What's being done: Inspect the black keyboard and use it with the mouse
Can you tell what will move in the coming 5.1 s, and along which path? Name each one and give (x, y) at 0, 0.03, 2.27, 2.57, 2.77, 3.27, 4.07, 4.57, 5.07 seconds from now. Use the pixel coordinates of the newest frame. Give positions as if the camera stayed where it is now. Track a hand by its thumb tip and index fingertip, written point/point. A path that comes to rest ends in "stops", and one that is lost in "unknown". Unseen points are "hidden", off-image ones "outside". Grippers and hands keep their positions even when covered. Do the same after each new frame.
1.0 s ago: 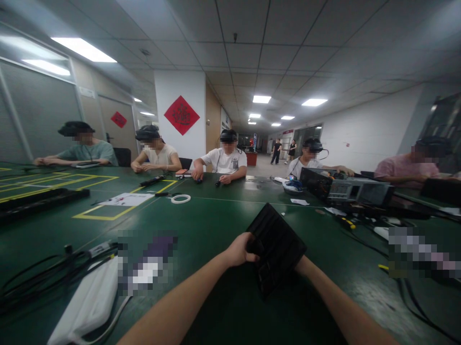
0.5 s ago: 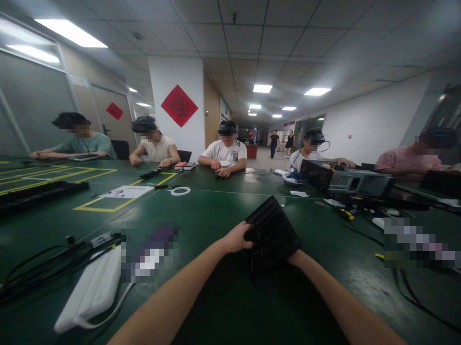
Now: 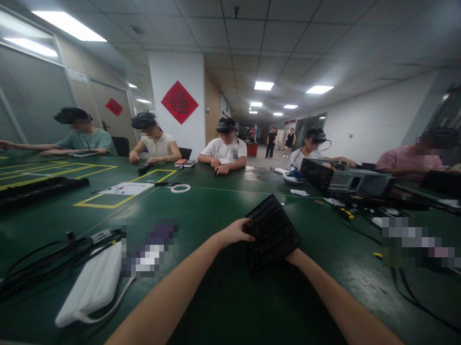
left hand: (253, 239)/(253, 222) (251, 236)/(252, 222) (260, 229)/(254, 228) (260, 230)/(256, 231) (258, 233)/(257, 232) (258, 228)/(253, 237) (252, 225)/(254, 223) (263, 239)/(259, 223) (262, 235)/(258, 226)
right hand: (268, 237)/(262, 231) (268, 237)/(262, 231) (260, 228)/(257, 223) (264, 227)/(256, 227) (266, 230)/(256, 230) (271, 234)/(262, 231) (267, 231)/(259, 231) (270, 237)/(261, 229) (270, 237)/(264, 232)

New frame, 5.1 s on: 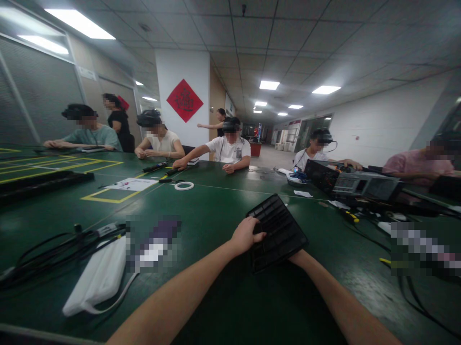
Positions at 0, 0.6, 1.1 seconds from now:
black keyboard: (277, 233) (178, 181) (129, 207)
left hand: (265, 234)/(261, 226) (176, 186)/(168, 194) (138, 207)/(134, 213)
right hand: (273, 237)/(267, 232) (276, 231)/(280, 218) (276, 232)/(280, 220)

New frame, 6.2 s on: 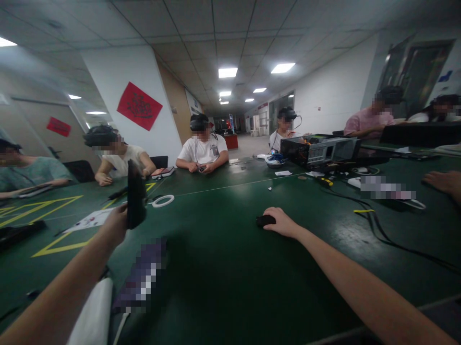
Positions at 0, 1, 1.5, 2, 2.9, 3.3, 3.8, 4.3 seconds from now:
black keyboard: (135, 195) (259, 228) stops
left hand: (136, 201)/(143, 206) (250, 237)/(245, 223) (227, 220)/(229, 228) (243, 226)/(245, 229) (246, 229)/(245, 237) (244, 230)/(247, 230) (241, 230)/(244, 229) (248, 233)/(244, 229)

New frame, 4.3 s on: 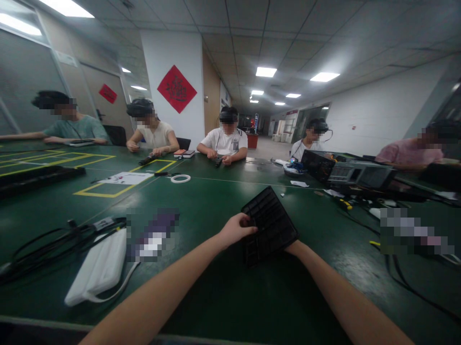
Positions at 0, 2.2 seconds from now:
black keyboard: (269, 225) (145, 197)
left hand: (255, 228)/(250, 222) (137, 206)/(134, 209)
right hand: (264, 232)/(257, 224) (273, 230)/(271, 220)

